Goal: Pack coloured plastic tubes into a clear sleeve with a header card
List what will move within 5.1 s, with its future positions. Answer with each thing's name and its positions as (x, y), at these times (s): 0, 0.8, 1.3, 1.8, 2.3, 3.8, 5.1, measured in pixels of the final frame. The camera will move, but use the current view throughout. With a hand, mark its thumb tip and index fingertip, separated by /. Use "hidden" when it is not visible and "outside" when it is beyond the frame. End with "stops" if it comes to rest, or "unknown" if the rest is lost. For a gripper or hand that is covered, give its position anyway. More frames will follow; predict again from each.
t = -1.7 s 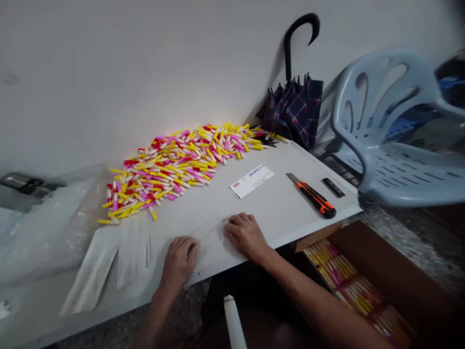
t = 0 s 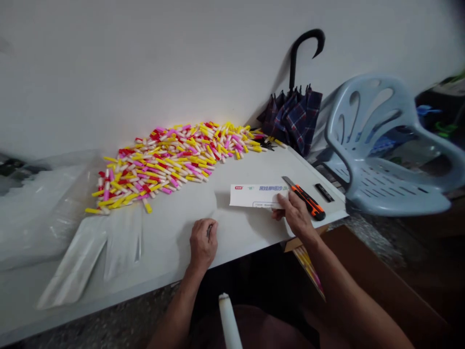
white printed card: (259, 196) (256, 216) (253, 217) (256, 218) (251, 220) hidden (223, 216)
clear plastic sleeve: (213, 219) (214, 219) (212, 221) (213, 222) (210, 226) (183, 245) (207, 227)
yellow and white tube: (147, 205) (147, 205) (147, 205) (147, 205) (147, 205) (152, 202) (230, 213)
left hand: (215, 225)/(217, 226) (217, 225)/(219, 226) (217, 226)/(220, 226) (220, 227)/(222, 228) (223, 228)/(225, 230) (213, 224)/(216, 225) (216, 219)/(219, 221)
right hand: (279, 193)/(279, 200) (276, 212)/(276, 218) (273, 212)/(277, 222) (275, 211)/(281, 221) (270, 212)/(276, 221) (154, 205)/(160, 207) (232, 214)/(233, 214)

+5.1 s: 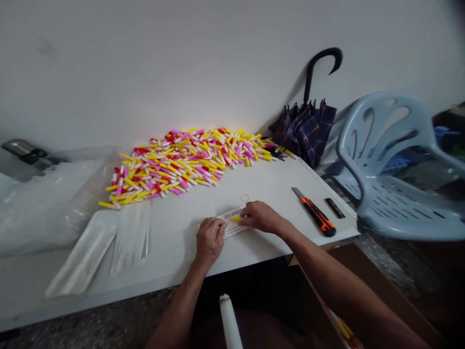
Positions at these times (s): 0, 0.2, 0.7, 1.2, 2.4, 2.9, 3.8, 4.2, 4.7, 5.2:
white printed card: (232, 222) (227, 223) (228, 215) (228, 214) (233, 224) (233, 221) (231, 217) (230, 217) (227, 218) (227, 225)
yellow and white tube: (238, 219) (222, 219) hidden hidden hidden hidden hidden hidden hidden hidden
yellow and white tube: hidden hidden hidden hidden (259, 200) (253, 213) hidden hidden hidden hidden
right hand: (241, 221)/(241, 220) (235, 224)/(230, 220) (228, 231)/(224, 220) (223, 231)/(215, 231) (260, 189)/(257, 191) (261, 218)/(263, 222) (232, 232)/(225, 224) (230, 236)/(223, 224) (224, 237)/(218, 224) (218, 181)/(218, 182)

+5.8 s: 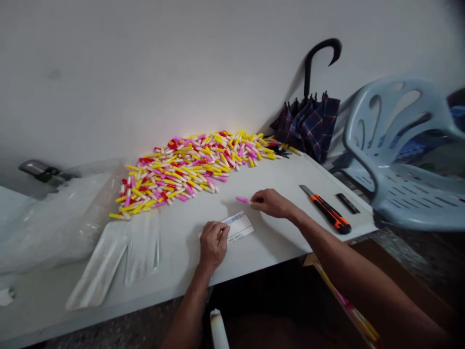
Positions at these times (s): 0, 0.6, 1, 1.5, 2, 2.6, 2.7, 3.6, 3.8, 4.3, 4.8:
pink and white tube: (246, 201) (232, 231) hidden hidden hidden hidden hidden hidden hidden hidden hidden
pink and white tube: hidden hidden hidden (215, 185) (251, 220) (228, 226) hidden hidden hidden hidden hidden
pink and white tube: hidden hidden hidden hidden hidden hidden hidden (218, 183) (236, 195) (229, 234) (225, 236)
right hand: (252, 204)/(251, 206) (240, 231)/(237, 235) (232, 237)/(227, 230) (217, 191)/(218, 190) (265, 221)/(265, 224) (239, 228)/(232, 227) (234, 231)/(227, 225) (222, 187)/(223, 189) (242, 197)/(244, 200) (238, 232)/(243, 238) (235, 234)/(231, 228)

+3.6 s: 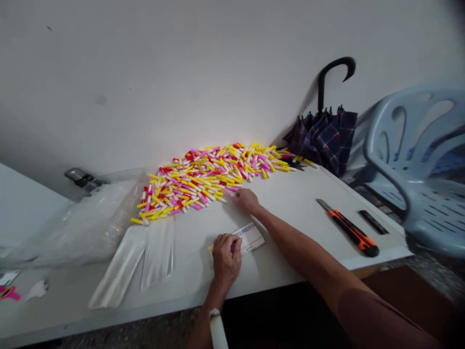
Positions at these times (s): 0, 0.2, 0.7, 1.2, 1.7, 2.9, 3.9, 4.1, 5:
pink and white tube: (232, 193) (249, 206) (242, 245) (238, 247) hidden hidden hidden hidden hidden
right hand: (235, 197)/(236, 198) (256, 208)/(258, 211) (252, 243)/(257, 251) (249, 246)/(244, 239) (239, 235)/(238, 232) (252, 244)/(251, 248) (251, 246)/(247, 248) (251, 245)/(248, 249) (257, 253)/(242, 238)

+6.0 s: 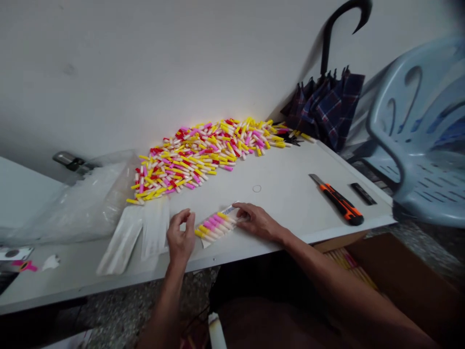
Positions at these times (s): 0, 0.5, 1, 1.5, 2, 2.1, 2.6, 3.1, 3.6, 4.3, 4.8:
clear plastic sleeve: (214, 229) (210, 227) (212, 223) (210, 221) (201, 228) (198, 228) (199, 228) (201, 226) (202, 226) stops
yellow and white tube: (203, 237) (203, 232) (198, 228) (193, 223) (186, 236) (184, 237) (185, 236) (185, 234) stops
red and white tube: hidden hidden hidden hidden hidden hidden (203, 177) (234, 201) (223, 217) stops
left hand: (194, 215)/(192, 211) (208, 239)/(198, 229) (219, 224)/(212, 213) (224, 213)/(224, 217) (215, 215)/(217, 219) (213, 215)/(216, 219) (217, 215)/(218, 219) stops
right hand: (240, 223)/(231, 206) (235, 224)/(228, 209) (237, 225)/(228, 206) (235, 227)/(227, 210) (224, 211)/(216, 203) (216, 190)/(214, 189) (200, 178)/(205, 182) (244, 202)/(246, 206) (231, 218)/(232, 222) stops

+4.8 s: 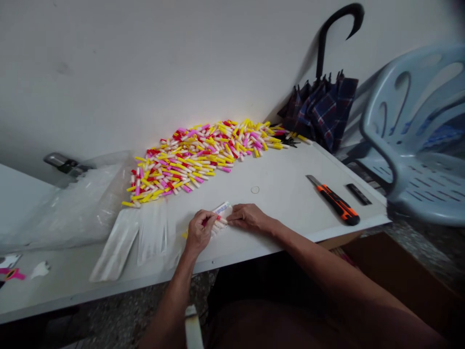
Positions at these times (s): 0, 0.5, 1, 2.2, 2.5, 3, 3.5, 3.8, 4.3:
white printed card: (222, 212) (223, 211) (220, 211) (224, 211) (228, 209) (234, 206) (273, 184) (278, 184) (278, 184)
clear plastic sleeve: (203, 228) (204, 227) (202, 228) (204, 226) (207, 226) (214, 232) (215, 231) (232, 232) (306, 262)
yellow and white tube: (186, 236) (186, 236) (185, 236) (188, 236) (192, 235) (206, 245) (210, 247) (227, 246) (300, 280)
yellow and white tube: hidden hidden hidden hidden hidden (209, 240) (213, 241) (230, 240) (302, 274)
pink and white tube: hidden hidden hidden hidden hidden (214, 235) (216, 234) (233, 235) (304, 266)
pink and white tube: hidden hidden hidden hidden hidden (218, 231) (218, 228) (235, 231) (307, 259)
pink and white tube: hidden hidden hidden hidden hidden (222, 226) (220, 223) (237, 226) (309, 253)
yellow and white tube: hidden hidden hidden hidden hidden (226, 222) (222, 217) (239, 220) hidden
left hand: (215, 216)/(217, 219) (220, 216)/(219, 218) (216, 215)/(217, 218) (218, 212)/(218, 215) (225, 212)/(225, 213) (234, 215)/(227, 217) (227, 205)/(224, 209) (242, 207)/(238, 208) (310, 231)/(303, 227)
right hand: (229, 222)/(228, 226) (231, 219)/(230, 223) (229, 220)/(227, 221) (232, 199)/(235, 200) (231, 209)/(236, 209) (242, 198)/(245, 202) (279, 173)/(283, 169) (247, 211)/(241, 218) (340, 246)/(319, 237)

